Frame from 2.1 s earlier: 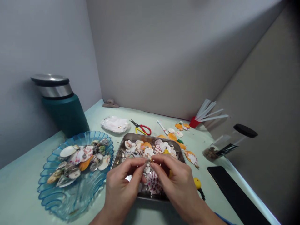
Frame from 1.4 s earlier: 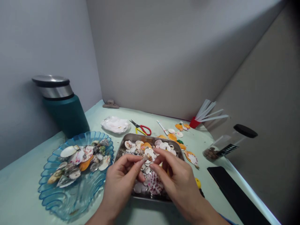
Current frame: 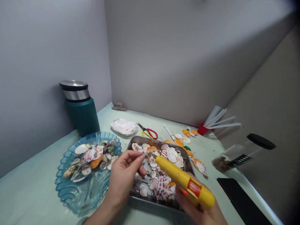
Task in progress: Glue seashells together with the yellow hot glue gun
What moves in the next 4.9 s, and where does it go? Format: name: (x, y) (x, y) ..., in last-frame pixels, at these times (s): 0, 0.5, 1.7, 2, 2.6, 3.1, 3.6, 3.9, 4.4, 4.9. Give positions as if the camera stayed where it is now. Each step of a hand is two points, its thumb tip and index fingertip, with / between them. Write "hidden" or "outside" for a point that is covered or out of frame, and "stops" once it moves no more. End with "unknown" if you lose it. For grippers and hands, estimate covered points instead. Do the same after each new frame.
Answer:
yellow hot glue gun: (187, 184) (175, 187) (169, 192) (169, 192) (174, 194) (176, 178) (181, 180) stops
small silver metal clip: (146, 156) (147, 157) (147, 157) (147, 157) (146, 155) (141, 152) (136, 151) (137, 151) (144, 156) (148, 159)
small brown speckled seashell: hidden hidden hidden hidden hidden hidden hidden hidden (152, 169) (158, 162)
left hand: (145, 155)/(142, 156) (147, 156)/(145, 157) (147, 157)/(145, 158) (147, 156)/(145, 158) (145, 155)/(143, 157) (140, 153)/(139, 153) (136, 151)/(134, 151) (137, 151)/(135, 152) (144, 155)/(141, 157) (148, 160)/(147, 161)
right hand: (176, 192)/(174, 184) (176, 195)/(170, 182) (173, 202)/(166, 184) (172, 201)/(166, 184) (179, 203)/(173, 185) (184, 187)/(180, 175) (144, 175)/(143, 177) (146, 171)/(144, 175) (156, 173)/(152, 169) (164, 167)/(159, 164)

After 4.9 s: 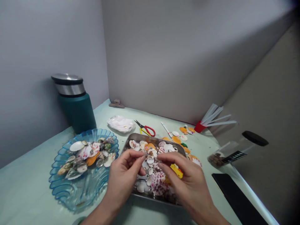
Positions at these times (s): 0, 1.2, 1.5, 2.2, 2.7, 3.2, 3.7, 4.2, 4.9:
small silver metal clip: (146, 156) (150, 161) (150, 162) (146, 155) (149, 159) (151, 159) (152, 161) stops
small brown speckled seashell: (156, 159) (153, 160) (153, 161) (151, 155) (154, 158) stops
left hand: (146, 156)/(144, 157) (147, 165)/(151, 165) (147, 165)/(150, 165) (146, 156)/(144, 158) (149, 158)/(146, 160) (150, 158)/(149, 155) (150, 159)/(149, 160) stops
right hand: (162, 163)/(157, 160) (160, 167)/(152, 157) (160, 166)/(153, 157) (167, 159)/(163, 153) (157, 161)/(156, 165) (157, 161)/(158, 166) (156, 162)/(159, 169) stops

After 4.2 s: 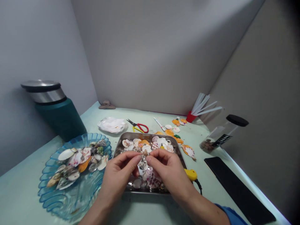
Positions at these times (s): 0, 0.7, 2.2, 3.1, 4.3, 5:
left hand: (141, 156)/(141, 157) (141, 156)/(140, 158) (143, 164)/(141, 159) (140, 160)/(141, 155) (136, 154)/(136, 155) (137, 156)/(137, 155)
right hand: (146, 156)/(150, 163) (146, 157)/(150, 164) (146, 157)/(150, 164) (147, 156)/(148, 158) (147, 156)/(146, 157) (149, 158)/(145, 160)

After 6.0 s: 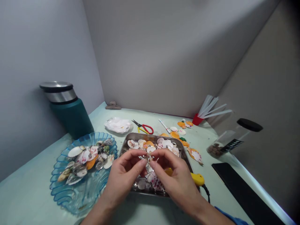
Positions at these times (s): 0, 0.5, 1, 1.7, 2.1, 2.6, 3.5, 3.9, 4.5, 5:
yellow hot glue gun: (195, 179) (195, 179) (195, 179) (195, 179) (195, 179) (195, 179) (195, 179) (195, 179) (176, 170) (177, 169)
small silver metal clip: (146, 157) (146, 158) (146, 156) (147, 156) (146, 155) (144, 155) (73, 163) hidden hidden hidden
small brown speckled seashell: (150, 157) (150, 157) (150, 158) (151, 155) (150, 154) (148, 153) (78, 163) hidden hidden hidden
left hand: (147, 159)/(147, 156) (147, 159)/(147, 157) (144, 155)/(143, 156) (145, 154)/(144, 159) (145, 154)/(144, 161) (143, 156)/(143, 160) (68, 163)/(73, 164) (113, 158)/(115, 158) (134, 156)/(135, 158) (135, 159)/(137, 161)
right hand: (152, 162)/(150, 159) (153, 162)/(150, 159) (155, 159)/(151, 160) (155, 156)/(153, 160) (156, 156)/(153, 160) (156, 157)/(153, 154) (161, 156)/(158, 153) (162, 159)/(159, 159) (181, 175)/(181, 170) (182, 176)/(179, 167)

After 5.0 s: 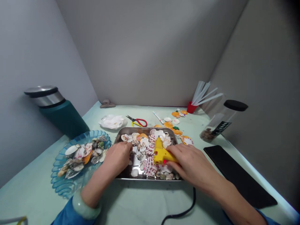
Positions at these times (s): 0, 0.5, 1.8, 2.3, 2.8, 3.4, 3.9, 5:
yellow hot glue gun: (162, 154) (171, 130) (169, 132) (171, 133) (172, 133) (172, 133) (172, 134) (171, 142)
left hand: (128, 151)/(131, 152) (139, 147)/(140, 146) (152, 163)/(156, 162) (145, 162)/(148, 161) (138, 154)/(141, 156) (144, 158)/(148, 156) (136, 154)/(139, 156) (139, 151)/(137, 149)
right hand: (170, 161)/(168, 154) (173, 140)/(172, 141) (170, 141)/(171, 143) (170, 141)/(169, 139) (170, 142)/(168, 138) (170, 142)/(169, 138) (170, 141)/(169, 137) (162, 154)/(162, 152)

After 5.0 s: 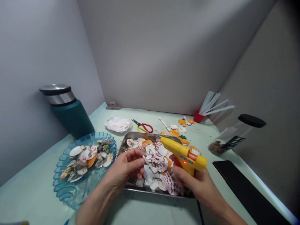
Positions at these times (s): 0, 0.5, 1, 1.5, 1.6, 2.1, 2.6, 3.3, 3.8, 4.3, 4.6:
yellow hot glue gun: (185, 156) (176, 153) (178, 153) (180, 155) (178, 159) (171, 165) (168, 171) (169, 172) (168, 174) (167, 175) (169, 171)
small silver metal clip: (145, 159) (154, 164) (156, 164) (148, 157) (145, 154) (141, 149) (140, 149) (142, 151) stops
left hand: (148, 161)/(145, 158) (153, 166)/(148, 165) (157, 168)/(152, 167) (149, 158)/(146, 160) (145, 154)/(142, 157) (139, 152)/(140, 153) (139, 153)/(142, 153) (142, 150)/(141, 152) (142, 151)/(139, 151) stops
right hand: (173, 167)/(172, 164) (159, 163)/(161, 156) (162, 161)/(164, 157) (167, 164)/(167, 161) (167, 167)/(167, 164) (164, 170)/(164, 171) (164, 177)/(164, 179) (164, 176)/(162, 175) (165, 178)/(161, 170) (165, 180)/(161, 171) (165, 176)/(162, 170)

